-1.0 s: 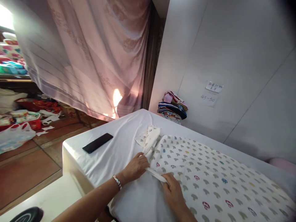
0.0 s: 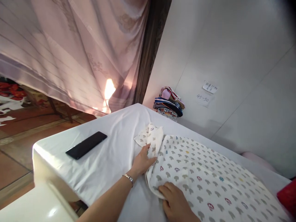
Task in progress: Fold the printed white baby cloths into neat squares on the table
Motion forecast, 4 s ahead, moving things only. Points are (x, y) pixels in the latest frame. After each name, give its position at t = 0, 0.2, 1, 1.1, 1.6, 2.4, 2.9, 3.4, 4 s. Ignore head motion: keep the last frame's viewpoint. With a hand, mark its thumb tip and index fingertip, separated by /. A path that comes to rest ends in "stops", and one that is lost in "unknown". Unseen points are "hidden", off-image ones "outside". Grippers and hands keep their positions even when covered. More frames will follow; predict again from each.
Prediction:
white mushroom-print baby cloth: (192, 170) (193, 170) (197, 172) (197, 171) (192, 169) (182, 166) (174, 153) (171, 152) (169, 152)
left hand: (155, 158)/(150, 145) (155, 159)/(151, 146) (153, 151)/(152, 147) (156, 149)/(154, 146) (123, 136)/(122, 136) (121, 134)/(123, 135) stops
right hand: (168, 202)/(157, 193) (161, 196)/(152, 188) (154, 192)/(148, 183) (154, 193)/(148, 183) (154, 191)/(148, 184) (146, 160)/(143, 161) (139, 141)/(138, 142) (124, 137)/(121, 136) (124, 136)/(120, 139)

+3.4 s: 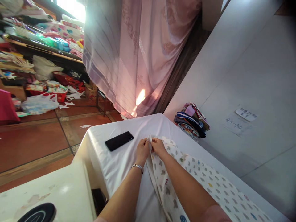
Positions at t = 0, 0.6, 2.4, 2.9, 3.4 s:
white mushroom-print baby cloth: (197, 176) (194, 174) (193, 192) (194, 193) (183, 167)
left hand: (148, 139)/(151, 140) (147, 139)/(150, 140) (182, 182)/(183, 185) (161, 141)/(162, 144) (137, 133)/(139, 134)
right hand: (150, 142)/(147, 141) (150, 142)/(145, 143) (175, 130)/(176, 130) (212, 156)/(211, 153) (187, 118)/(184, 117)

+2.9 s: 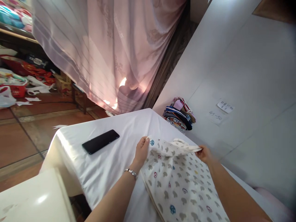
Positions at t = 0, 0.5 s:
white mushroom-print baby cloth: (183, 185) (172, 161)
left hand: (149, 138)/(150, 141) (122, 132)/(124, 133)
right hand: (198, 147)/(197, 145) (175, 112)/(172, 112)

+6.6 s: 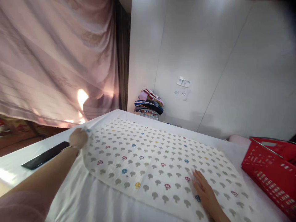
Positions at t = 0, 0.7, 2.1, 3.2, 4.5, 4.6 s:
white mushroom-print baby cloth: (157, 159) (181, 165) (187, 168) stops
left hand: (90, 128)/(90, 129) (206, 194)/(209, 193) (151, 183)/(159, 179) (150, 194)/(156, 192) (192, 210)/(195, 213) (191, 207)/(194, 210)
right hand: (194, 181)/(192, 173) (208, 177)/(209, 184) (259, 219)/(254, 206) outside outside/(230, 221) outside/(229, 221)

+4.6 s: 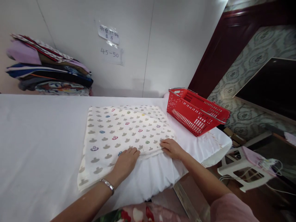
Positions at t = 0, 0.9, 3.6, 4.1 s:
white mushroom-print baby cloth: (127, 132) (125, 133) (134, 135) (131, 131)
left hand: (135, 156)/(138, 156) (128, 159)/(131, 159) unknown
right hand: (163, 149)/(158, 146) (168, 145)/(164, 146) (158, 111)/(160, 109) (164, 122)/(165, 119)

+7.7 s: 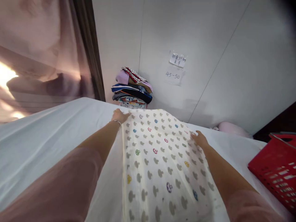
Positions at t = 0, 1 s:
white mushroom-print baby cloth: (162, 153) (142, 191)
left hand: (128, 114)/(120, 112) (62, 191)/(63, 183)
right hand: (194, 133)/(197, 131) outside/(205, 221)

